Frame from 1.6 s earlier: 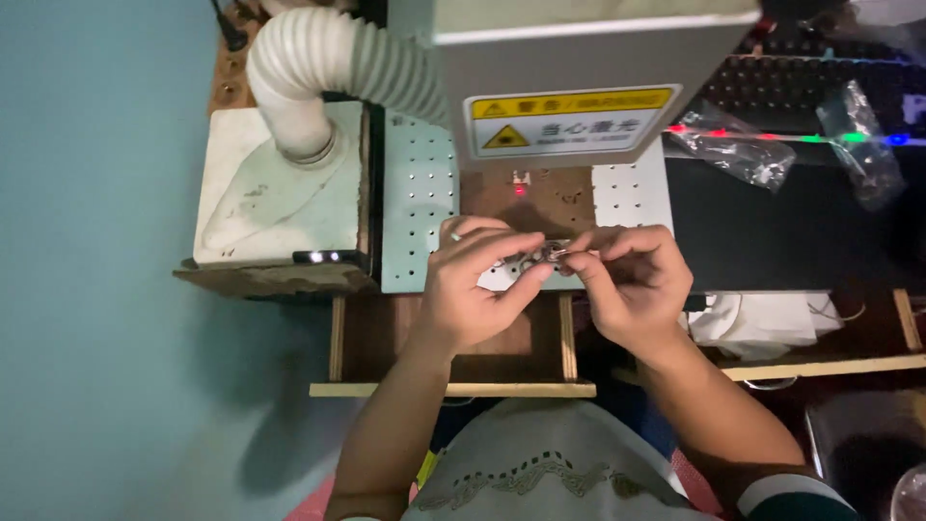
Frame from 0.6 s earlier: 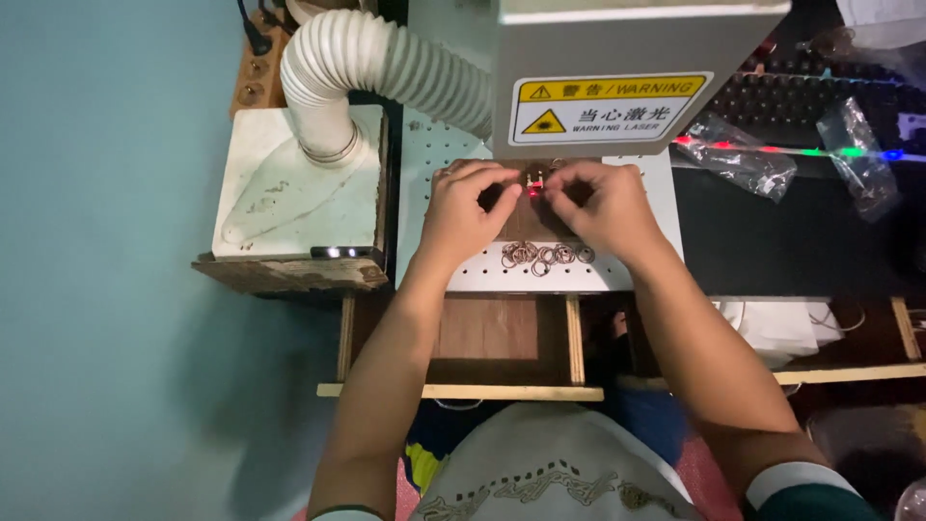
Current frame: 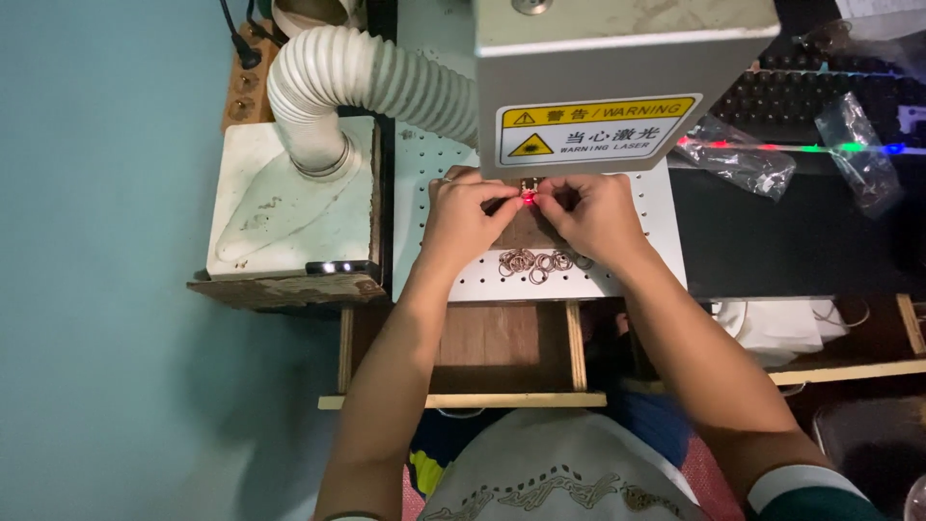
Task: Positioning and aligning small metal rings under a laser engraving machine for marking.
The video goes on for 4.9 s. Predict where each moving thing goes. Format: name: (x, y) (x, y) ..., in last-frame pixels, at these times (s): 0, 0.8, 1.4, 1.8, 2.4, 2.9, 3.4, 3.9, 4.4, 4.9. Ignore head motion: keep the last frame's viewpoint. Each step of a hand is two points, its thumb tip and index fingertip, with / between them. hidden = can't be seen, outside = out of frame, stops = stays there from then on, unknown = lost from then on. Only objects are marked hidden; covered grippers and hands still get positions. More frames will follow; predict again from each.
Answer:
left hand: (517, 201)/(518, 195) (522, 202)/(520, 195) (489, 253)/(461, 195) stops
right hand: (544, 199)/(542, 191) (543, 202)/(538, 193) (582, 248)/(595, 200) (585, 249)/(594, 204) (586, 251)/(596, 209) (587, 253)/(596, 209) (584, 252)/(595, 208) (595, 249)/(609, 199) (641, 209)/(631, 170) (538, 190)/(532, 182)

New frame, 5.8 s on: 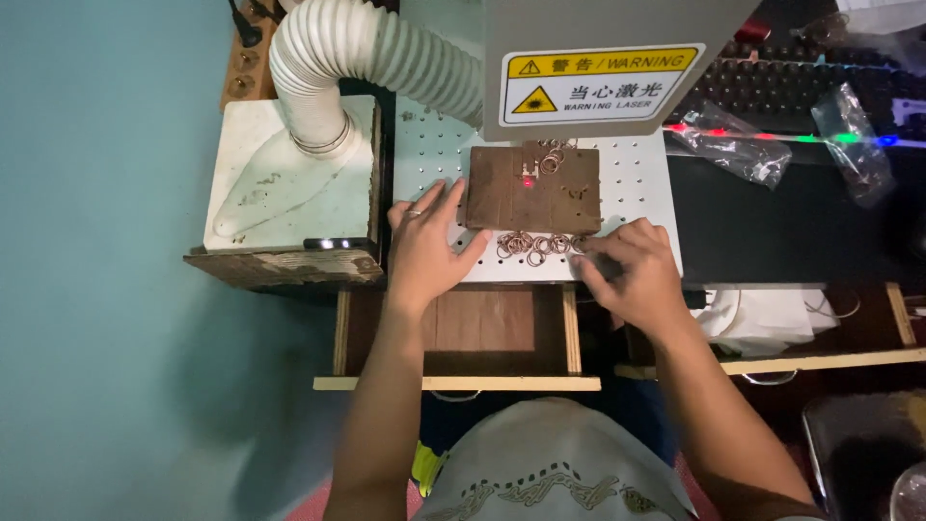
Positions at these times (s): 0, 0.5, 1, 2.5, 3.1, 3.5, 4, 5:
small metal ring: (579, 245) (583, 244) (554, 240) (527, 181) stops
left hand: (486, 234)/(461, 178) (485, 234)/(462, 183) (542, 240)/(544, 220) (518, 185)/(519, 178) (517, 179)/(519, 177) (492, 209)/(480, 177) (485, 233)/(465, 184) (486, 234)/(464, 186)
right hand: (580, 256)/(584, 249) (595, 248)/(590, 246) (576, 236)/(569, 241) (544, 185)/(548, 182) (544, 186)/(551, 182) (579, 199)/(599, 181) (578, 234)/(593, 189) (580, 238)/(594, 192)

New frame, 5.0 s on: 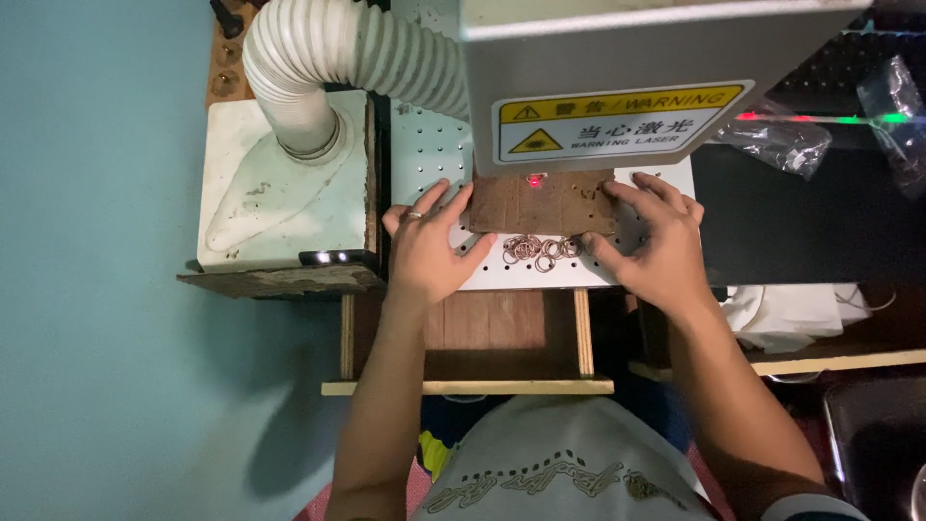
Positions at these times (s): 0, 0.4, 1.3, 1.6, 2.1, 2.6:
small metal ring: (535, 179) (535, 179) (535, 179) (535, 179) (535, 179) (552, 162)
right hand: (593, 241)/(609, 190) (591, 241)/(610, 189) (596, 244)/(613, 193) (595, 243)/(614, 187) (561, 189)/(571, 176) (565, 163)/(580, 141)

